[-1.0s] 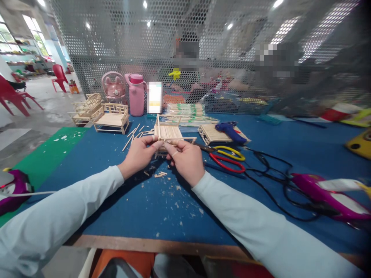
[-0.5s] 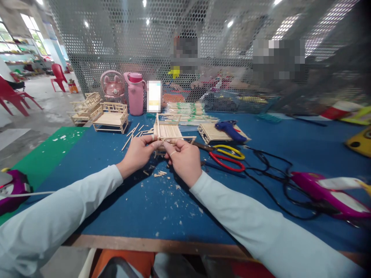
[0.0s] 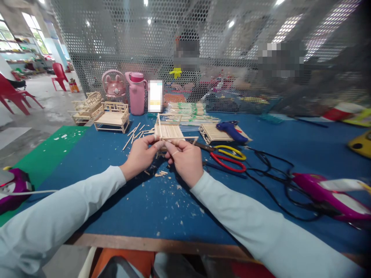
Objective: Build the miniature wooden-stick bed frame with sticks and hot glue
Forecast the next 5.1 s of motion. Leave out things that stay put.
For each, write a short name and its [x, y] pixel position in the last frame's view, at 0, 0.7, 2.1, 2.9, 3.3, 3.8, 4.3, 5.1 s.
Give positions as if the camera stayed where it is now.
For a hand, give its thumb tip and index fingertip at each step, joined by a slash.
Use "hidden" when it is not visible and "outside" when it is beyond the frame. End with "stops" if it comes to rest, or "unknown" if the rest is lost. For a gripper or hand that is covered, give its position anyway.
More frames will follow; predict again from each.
left hand: [190, 143]/[195, 142] [190, 143]/[196, 143] [188, 144]/[184, 129] [187, 144]/[187, 131] [187, 145]/[183, 125] [188, 145]/[186, 130] stops

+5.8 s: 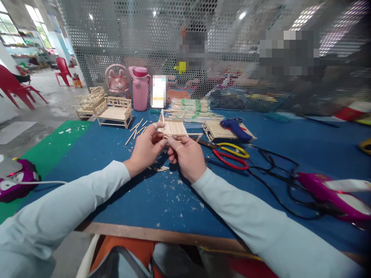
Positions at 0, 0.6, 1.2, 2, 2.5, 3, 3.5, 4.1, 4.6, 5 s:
left hand: [192, 142]/[191, 129] [191, 143]/[189, 139] [192, 142]/[189, 139] [192, 144]/[188, 132] [191, 144]/[190, 131] [192, 143]/[189, 129] [192, 143]/[190, 131] stops
right hand: [193, 139]/[195, 143] [193, 139]/[196, 142] [193, 140]/[195, 141] [204, 148]/[201, 143] [193, 141]/[190, 141] [199, 144]/[199, 145] [193, 158]/[198, 165] [195, 166]/[215, 167] [188, 161]/[190, 166] [192, 156]/[191, 161]

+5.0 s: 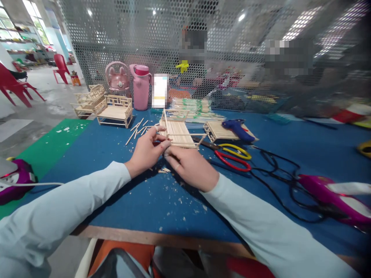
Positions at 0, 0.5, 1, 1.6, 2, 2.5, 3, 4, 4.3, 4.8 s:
miniature wooden-stick bed frame: [177, 134] [176, 132] [175, 133] [179, 136] [179, 138] stops
left hand: [195, 143]/[193, 132] [194, 143]/[191, 131] [195, 143]/[193, 136] [199, 141]/[195, 134] [206, 142]/[198, 131] [205, 144]/[197, 130] [208, 138]/[198, 126] [209, 139]/[200, 126] [207, 136]/[202, 124] [206, 134]/[205, 123]
right hand: [193, 156]/[192, 161] [204, 143]/[201, 144] [206, 143]/[206, 142] [218, 138]/[221, 138] [218, 138]/[219, 138] [211, 139]/[210, 140] [214, 135]/[212, 135] [209, 133]/[216, 135] [209, 130]/[219, 134] [208, 130]/[219, 134]

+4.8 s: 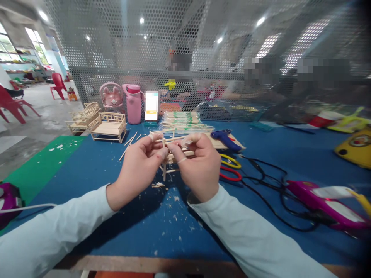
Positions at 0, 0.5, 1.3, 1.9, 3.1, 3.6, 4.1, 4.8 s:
left hand: [196, 149]/[194, 139] [194, 147]/[196, 137] [195, 152]/[196, 139] [194, 151]/[196, 138] [195, 152]/[197, 141] [195, 150]/[196, 144] [197, 158]/[196, 144] [193, 155]/[185, 148]
right hand: [197, 145]/[208, 148] [197, 144]/[207, 146] [196, 146]/[208, 147] [196, 146]/[201, 143] [197, 149]/[202, 144] [199, 155]/[203, 140] [195, 153]/[202, 143] [193, 155]/[194, 147]

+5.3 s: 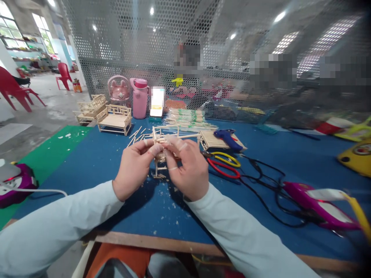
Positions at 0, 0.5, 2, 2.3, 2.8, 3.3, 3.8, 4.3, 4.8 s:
miniature wooden-stick bed frame: [169, 150] [171, 144] [170, 143] [167, 145] [166, 147] [166, 148] [166, 147] [168, 148] [172, 139]
left hand: [194, 145]/[192, 145] [184, 137]/[183, 139] [186, 135]/[183, 138] [188, 136]/[186, 137] [192, 138]/[189, 140] [192, 139]/[192, 140] [193, 139]/[190, 144] [193, 140]/[192, 144] [199, 151]/[199, 149]
right hand: [193, 151]/[189, 138] [188, 191]/[191, 193] [195, 157]/[189, 160] [191, 137]/[190, 140] [191, 136]/[195, 124] [191, 136]/[195, 122] [193, 135]/[192, 119] [190, 139]/[191, 121] [204, 152]/[200, 150]

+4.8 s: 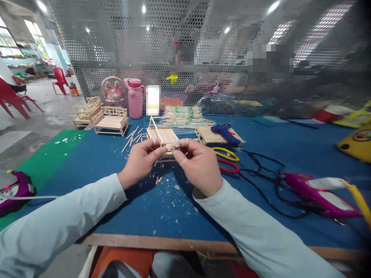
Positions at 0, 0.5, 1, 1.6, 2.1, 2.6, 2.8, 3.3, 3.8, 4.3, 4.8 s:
left hand: [195, 149]/[195, 148] [188, 155]/[189, 152] [185, 162]/[186, 150] [168, 153]/[171, 147] [188, 166]/[187, 161] [170, 145]/[168, 160] [179, 161]/[169, 176] [180, 159]/[181, 144] [199, 204]/[198, 154] [187, 180]/[175, 137] [165, 150]/[164, 133]
right hand: [201, 150]/[197, 149] [189, 175]/[189, 175] [192, 164]/[188, 153] [198, 171]/[184, 167] [193, 196]/[175, 164] [193, 197]/[178, 159] [193, 198]/[175, 164] [204, 156]/[204, 164] [189, 164]/[191, 175] [189, 180]/[194, 190] [201, 182]/[209, 194]

